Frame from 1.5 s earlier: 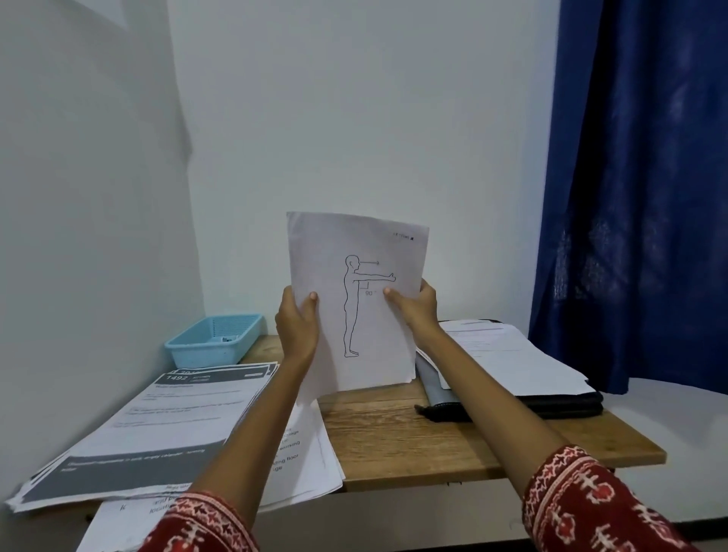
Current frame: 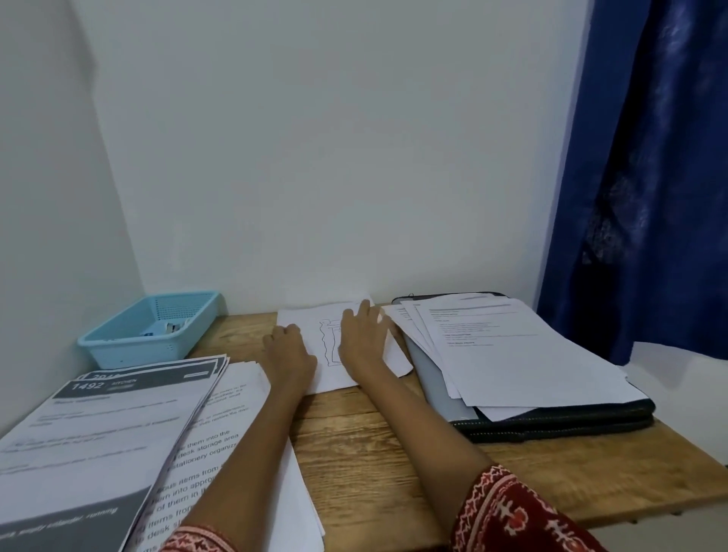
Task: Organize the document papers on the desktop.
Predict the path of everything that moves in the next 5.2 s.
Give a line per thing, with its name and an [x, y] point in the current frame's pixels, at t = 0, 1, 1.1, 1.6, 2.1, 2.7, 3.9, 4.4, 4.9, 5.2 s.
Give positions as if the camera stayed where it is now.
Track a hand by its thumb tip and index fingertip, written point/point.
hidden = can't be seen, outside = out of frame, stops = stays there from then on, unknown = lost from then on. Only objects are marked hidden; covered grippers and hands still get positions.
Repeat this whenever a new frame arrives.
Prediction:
paper stack with thin grey header stripe: [518, 351] [494, 356] [499, 362] [475, 261] [480, 255] [472, 263] [481, 330] stops
paper stack with dark bands marked 1492: [97, 455] [97, 455] [97, 455] [97, 455] [97, 455] [97, 455] [97, 455] [97, 453] [84, 443] [158, 378]
left hand: [300, 350]/[292, 329] [444, 330]/[432, 323] [446, 332]/[432, 323] [424, 216]/[419, 218] [426, 198]/[409, 204] [412, 303]/[398, 293] [369, 320]/[386, 321] [71, 424]/[43, 412] [23, 465]/outside outside
right hand: [349, 340]/[353, 314] [498, 330]/[528, 317] [500, 327]/[524, 314] [508, 265]/[507, 258] [517, 223]/[532, 211] [516, 284]/[544, 265] [422, 315]/[409, 300] [216, 390]/[221, 382] [144, 424]/[161, 395] [207, 345]/[201, 321]

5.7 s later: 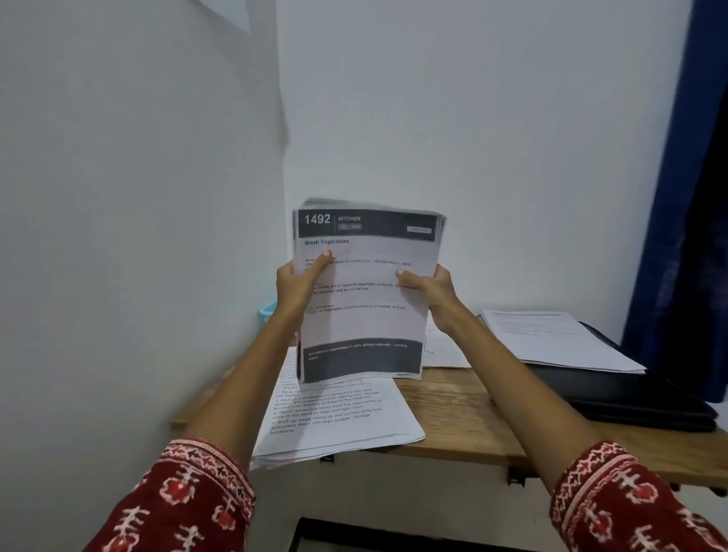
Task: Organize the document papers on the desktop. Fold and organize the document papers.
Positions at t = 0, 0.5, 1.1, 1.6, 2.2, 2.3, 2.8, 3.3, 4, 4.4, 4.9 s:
paper stack with dark bands marked 1492: [364, 293] [364, 293] [545, 319] [592, 372] stops
stack of large-print task sheets: [330, 412] [330, 412] [330, 412] [330, 412] [325, 397] [319, 396] [319, 407] [322, 285] [333, 294] [341, 326] [367, 380]
left hand: [327, 251]/[322, 256] [332, 279]/[326, 280] [515, 328]/[491, 328] [529, 363]/[525, 363] [273, 371]/[243, 363] [264, 368]/[245, 362] [265, 365]/[257, 365] [283, 241]/[277, 237] [303, 263]/[304, 266] [315, 316]/[319, 319] [316, 341]/[310, 332]
right hand: [394, 272]/[403, 263] [389, 282]/[398, 278] [593, 292]/[593, 289] [604, 340]/[621, 307] [370, 365]/[376, 347] [354, 367]/[354, 340] [353, 372]/[359, 352] [365, 261]/[370, 247] [370, 268]/[374, 261] [369, 304]/[378, 299] [390, 342]/[392, 330]

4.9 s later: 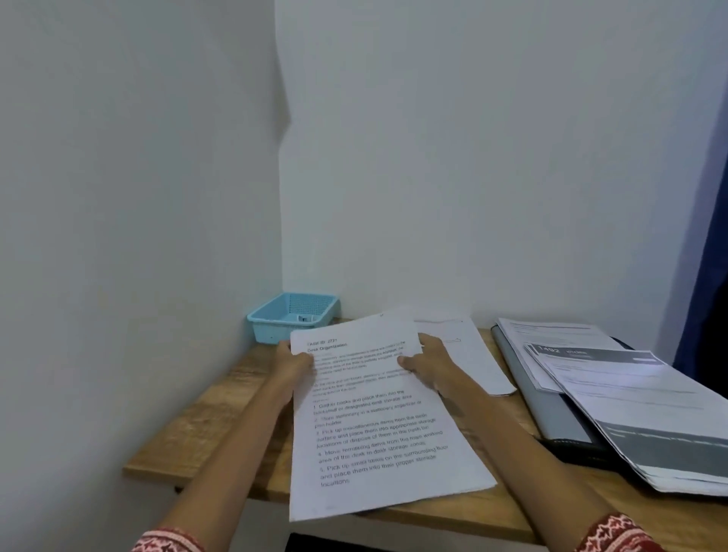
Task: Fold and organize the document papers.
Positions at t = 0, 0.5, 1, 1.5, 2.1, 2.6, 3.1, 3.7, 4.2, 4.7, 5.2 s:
stack of large-print task sheets: [373, 415] [380, 438] [378, 442] [378, 443] [374, 440] [369, 447] [371, 445] [364, 445] [349, 458] stops
left hand: [312, 358]/[306, 346] [324, 361]/[321, 325] [358, 374]/[360, 333] [356, 372]/[368, 364] [356, 373]/[368, 368] [354, 377]/[362, 365] [353, 378]/[359, 367] [351, 378]/[360, 361] [347, 375]/[357, 363] [342, 373]/[349, 359] [339, 376]/[353, 366]
right hand: [398, 360]/[400, 345] [405, 358]/[408, 348] [388, 361]/[389, 355] [410, 353]/[419, 354] [403, 369]/[412, 357] [383, 377]/[385, 375] [403, 366]/[409, 354] [385, 386]/[384, 382] [401, 377]/[410, 361] [391, 361]/[394, 355] [400, 370]/[413, 361]

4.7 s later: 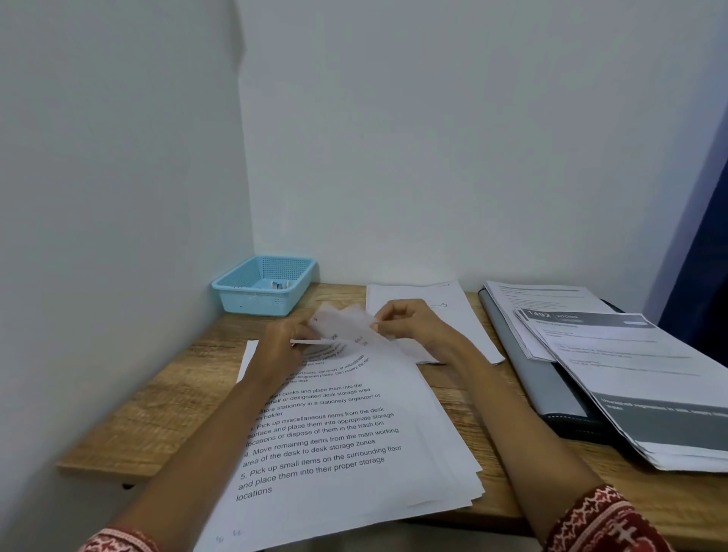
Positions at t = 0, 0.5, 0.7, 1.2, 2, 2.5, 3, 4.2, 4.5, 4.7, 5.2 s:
stack of large-print task sheets: [328, 432] [327, 431] [326, 431] [327, 431] [326, 432] [326, 431] [327, 431] [354, 407] [375, 389] [370, 380] [341, 387]
bed linen task sheet: hidden hidden hidden hidden hidden hidden hidden [471, 261] [487, 218] [454, 239] [417, 320]
left hand: [317, 346]/[325, 331] [314, 350]/[329, 339] [314, 350]/[335, 339] [303, 349]/[324, 327] [303, 348]/[323, 334] [303, 344]/[324, 331] [303, 346]/[318, 334] [321, 322]/[320, 308] [317, 305]/[310, 300] [306, 293]/[303, 277] [288, 284]/[275, 263]
right hand: [371, 333]/[376, 326] [382, 341]/[397, 331] [382, 347]/[393, 332] [359, 359]/[353, 352] [380, 344]/[388, 329] [361, 345]/[357, 346] [372, 348]/[386, 318] [528, 209]/[523, 211] [544, 173]/[549, 171] [502, 195]/[506, 190] [405, 271]/[405, 261]

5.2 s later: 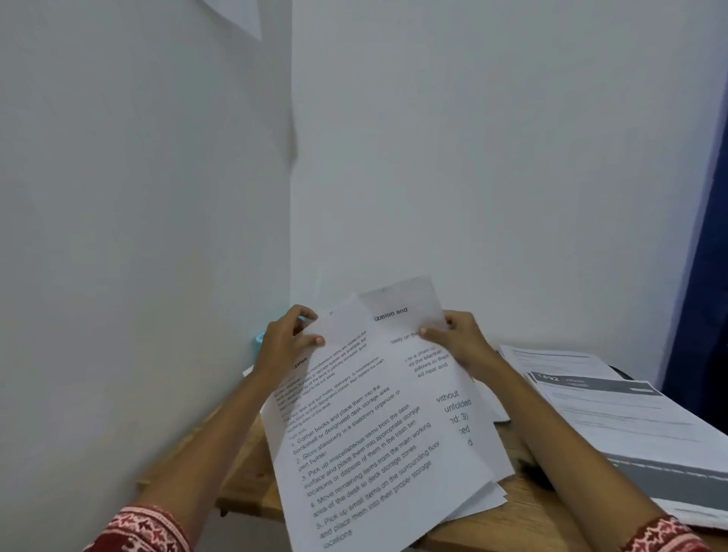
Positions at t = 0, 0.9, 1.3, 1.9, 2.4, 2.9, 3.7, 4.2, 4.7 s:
stack of large-print task sheets: [364, 432] [316, 473] [314, 472] [315, 477] [316, 476] [323, 480] [320, 476] [319, 472] [321, 469]
bed linen task sheet: [430, 376] [384, 476] [371, 483] [374, 484] [374, 484] [382, 488] [381, 489] [379, 487] [382, 476]
guest tray task sheet: hidden hidden hidden hidden hidden hidden hidden [442, 429] [465, 356]
left hand: [324, 340]/[315, 323] [310, 375]/[310, 376] [302, 378]/[302, 388] [307, 389]/[308, 383] [305, 388]/[316, 385] [309, 396]/[321, 392] [303, 407]/[323, 397] [316, 395]/[318, 394] [312, 388]/[312, 390]
right hand: [420, 333]/[420, 324] [373, 380]/[374, 387] [392, 406]/[413, 391] [392, 406]/[407, 390] [383, 415]/[377, 395] [382, 372]/[376, 373] [389, 393]/[399, 394] [414, 388]/[420, 372] [498, 313]/[502, 306]

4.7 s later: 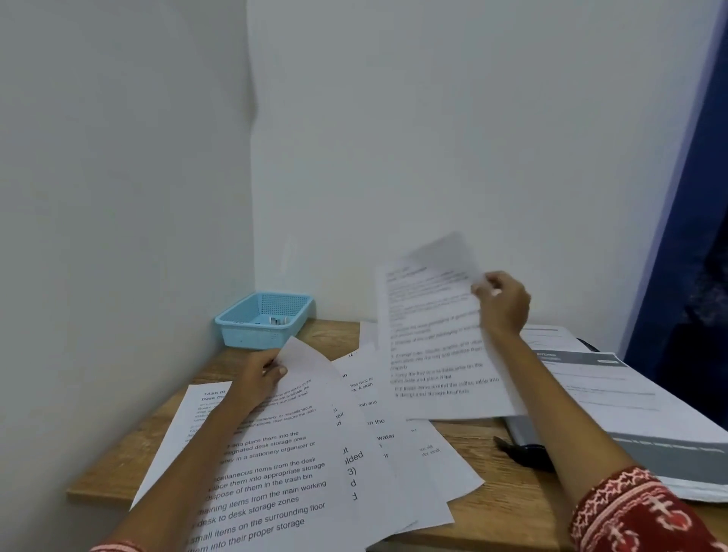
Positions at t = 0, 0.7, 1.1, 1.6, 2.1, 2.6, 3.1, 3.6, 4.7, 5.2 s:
stack of large-print task sheets: [290, 455] [277, 446] [271, 435] [315, 441] [303, 463] [301, 467] stops
bed linen task sheet: [355, 459] [356, 444] [346, 429] hidden hidden hidden hidden hidden hidden hidden
guest tray task sheet: [441, 332] [408, 340] [402, 347] [415, 451] [393, 492] [389, 495] [392, 494] [390, 502] stops
left hand: [279, 371]/[278, 374] [270, 328]/[267, 343] [250, 318]/[255, 330] [285, 340]/[287, 347] [305, 380]/[306, 367] [308, 385]/[304, 368] [303, 383]/[303, 373] [291, 389]/[288, 378] [291, 397]/[305, 390] [289, 397]/[302, 393]
right hand: [476, 287]/[480, 280] [447, 293]/[447, 291] [440, 300]/[441, 296] [357, 367]/[351, 368] [385, 360]/[377, 353] [360, 385]/[364, 360] [370, 376]/[381, 328] [340, 363]/[332, 369] [369, 380]/[382, 352] [385, 372]/[390, 366]

